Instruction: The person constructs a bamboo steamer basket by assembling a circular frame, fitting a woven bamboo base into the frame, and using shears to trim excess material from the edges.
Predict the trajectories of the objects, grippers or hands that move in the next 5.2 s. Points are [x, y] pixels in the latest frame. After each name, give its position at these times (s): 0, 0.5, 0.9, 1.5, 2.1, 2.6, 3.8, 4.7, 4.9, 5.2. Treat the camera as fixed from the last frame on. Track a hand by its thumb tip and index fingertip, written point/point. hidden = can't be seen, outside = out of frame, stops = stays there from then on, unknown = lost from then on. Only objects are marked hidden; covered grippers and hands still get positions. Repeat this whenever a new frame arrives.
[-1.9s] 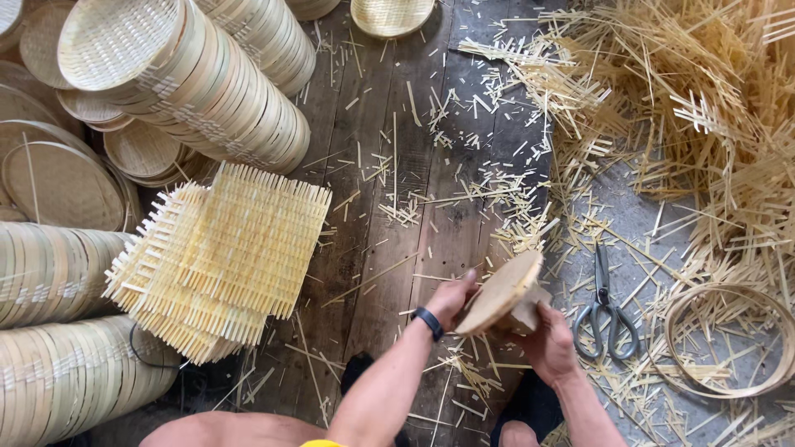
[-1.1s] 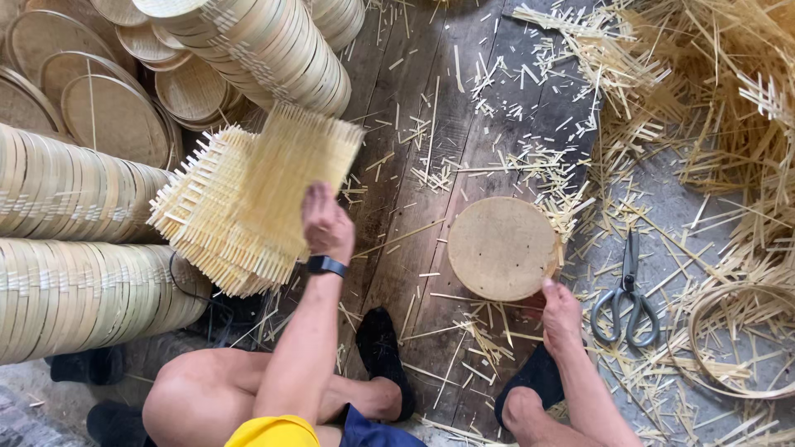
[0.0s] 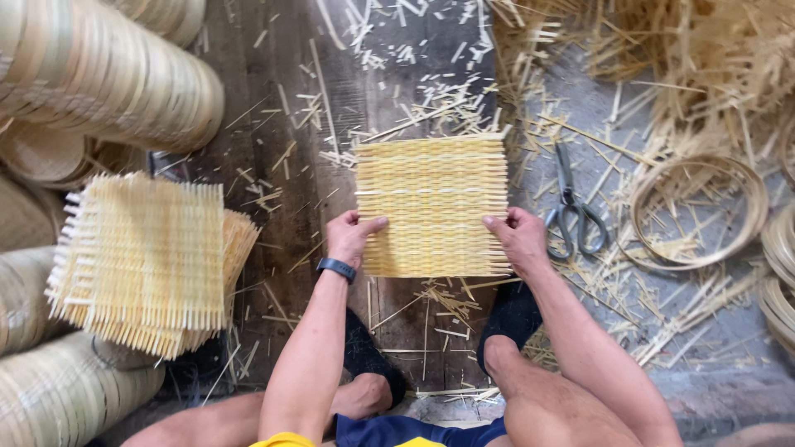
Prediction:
woven bamboo mat: [431, 206] [434, 202] [435, 197] [450, 184] stops
bamboo hoop: [698, 211] [746, 217] [648, 165] [445, 332] [440, 332] [397, 236] [432, 216] [443, 208] [449, 208] [461, 199]
left hand: [382, 223]/[371, 214] [404, 212]/[375, 195] [434, 193]/[428, 173] [420, 210]/[442, 243] [386, 193]/[423, 239] [336, 173]/[355, 185] [377, 187]/[376, 183] [390, 197]/[383, 188] [395, 198]/[388, 189] [407, 189]/[399, 182]
right hand: [485, 221]/[489, 217] [636, 249]/[650, 244] [596, 229]/[597, 225] [460, 233]/[462, 211] [415, 225]/[418, 214] [516, 155]/[493, 175] [503, 187]/[510, 178] [505, 192]/[513, 182] [510, 194]/[517, 186] [518, 187]/[527, 181]

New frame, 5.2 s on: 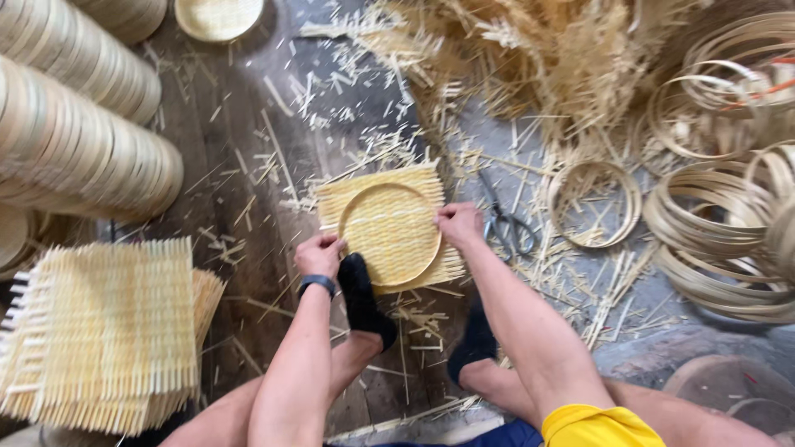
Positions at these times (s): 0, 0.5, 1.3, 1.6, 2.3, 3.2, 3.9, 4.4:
woven bamboo mat: [389, 231] [389, 231] [405, 225] [405, 223] [392, 246] [390, 250] [383, 255] [390, 249]
bamboo hoop: [389, 233] [398, 240] [402, 232] [402, 229] [394, 242] [392, 246] [384, 251] [392, 246]
left hand: [342, 241]/[334, 236] [351, 241]/[347, 240] [382, 189]/[381, 186] [384, 184]/[384, 184] [382, 184]/[377, 197] [378, 189]/[371, 191] [337, 227]/[337, 234] [360, 190]/[355, 209]
right hand: [436, 219]/[441, 214] [441, 220]/[444, 213] [377, 293]/[373, 251] [381, 280]/[382, 248] [398, 184]/[400, 189] [395, 185]/[404, 190] [342, 203]/[374, 211] [404, 184]/[412, 210]

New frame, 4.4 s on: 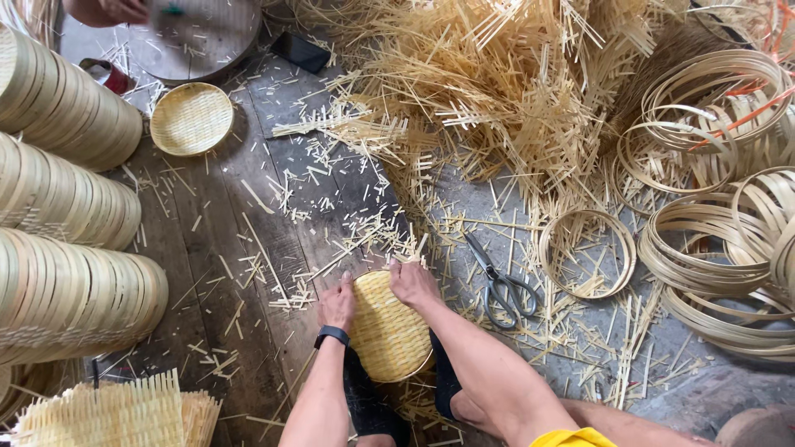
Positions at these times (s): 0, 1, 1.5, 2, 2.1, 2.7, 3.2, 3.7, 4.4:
round wooden mold with handle: hidden [369, 324] [348, 336] [367, 345] [371, 346] [385, 353] stops
woven bamboo mat: [389, 325] [359, 320] [350, 344] [369, 341] [373, 342] [389, 352] stops
bamboo hoop: [389, 325] [371, 332] [349, 344] [368, 348] [372, 349] [387, 355] stops
metal shears: [498, 282] [498, 282] [479, 295] [451, 327] [444, 324] [445, 316] [446, 320] [451, 315] [446, 327]
left hand: [348, 272]/[347, 290] [389, 387]/[379, 365] [374, 339]/[311, 324] [403, 355]/[346, 321] [408, 351]/[355, 321] [418, 367]/[380, 321] [417, 370]/[383, 321] [417, 362]/[373, 318] [422, 353]/[389, 319]
right hand: [392, 260]/[405, 285] [512, 282]/[522, 279] [490, 326]/[498, 310] [453, 344]/[467, 316] [446, 340]/[462, 313] [461, 314]/[471, 308] [460, 320]/[475, 314] [466, 311]/[477, 309] [454, 317]/[466, 304]

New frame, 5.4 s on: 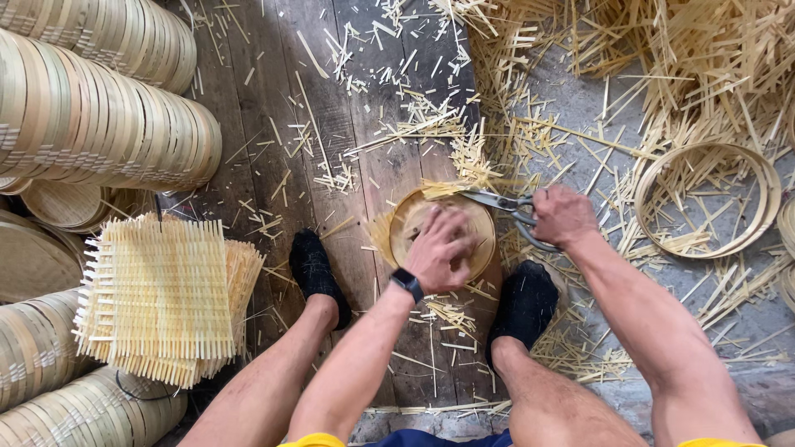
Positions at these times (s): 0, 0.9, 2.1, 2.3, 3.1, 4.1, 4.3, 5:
round wooden mold with handle: [443, 233] [445, 234] [451, 237] [449, 238] [451, 239] [450, 251] [449, 253] [442, 234]
woven bamboo mat: [440, 233] [442, 234] [449, 237] [447, 238] [450, 239] [451, 249] [449, 252] [441, 236]
bamboo hoop: [443, 235] [443, 235] [450, 238] [448, 239] [450, 239] [451, 249] [449, 252] [441, 236]
metal shears: [515, 209] [512, 210] [507, 208] [520, 213] [580, 182] [571, 188] stops
left hand: [467, 260]/[480, 231] [452, 256]/[437, 197] [475, 263]/[462, 210] [466, 269]/[470, 221] [462, 220]/[462, 201] [429, 196]/[422, 190] [407, 240]/[401, 235] [414, 265]/[422, 267]
right hand: [541, 213]/[550, 207] [530, 213]/[549, 211] [522, 221]/[543, 205] [538, 219]/[554, 212] [561, 218]/[604, 197] [495, 241]/[506, 237] [494, 246]/[504, 240] [477, 256]/[475, 261]

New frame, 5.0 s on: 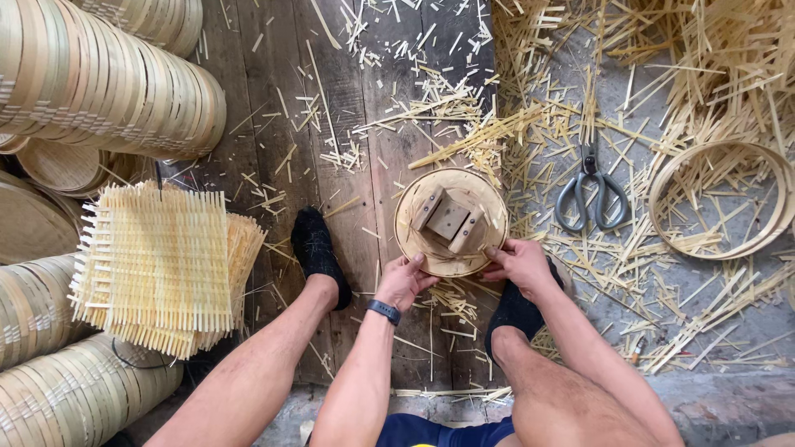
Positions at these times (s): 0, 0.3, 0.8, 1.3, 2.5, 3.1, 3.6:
round wooden mold with handle: [451, 221] [447, 220] [477, 217] [477, 227] [464, 224] [430, 199] hidden
woven bamboo mat: [451, 223] [447, 222] [458, 198] [473, 207] outside stops
bamboo hoop: [451, 223] [447, 222] [458, 198] [473, 207] outside stops
woven bamboo mat: [154, 261] [154, 261] [154, 261] [154, 261] [154, 261] [129, 258] [428, 203]
left hand: [420, 251]/[428, 254] [418, 252]/[425, 256] [441, 227]/[434, 205] [442, 229]/[442, 204] [422, 212]/[428, 211] [192, 240]/[174, 232] [435, 286]/[450, 260]
right hand: [486, 247]/[483, 251] [484, 246]/[482, 250] [488, 222]/[487, 206] [499, 225]/[478, 217] [519, 226]/[479, 223] [485, 231]/[476, 236] [523, 206]/[505, 206]

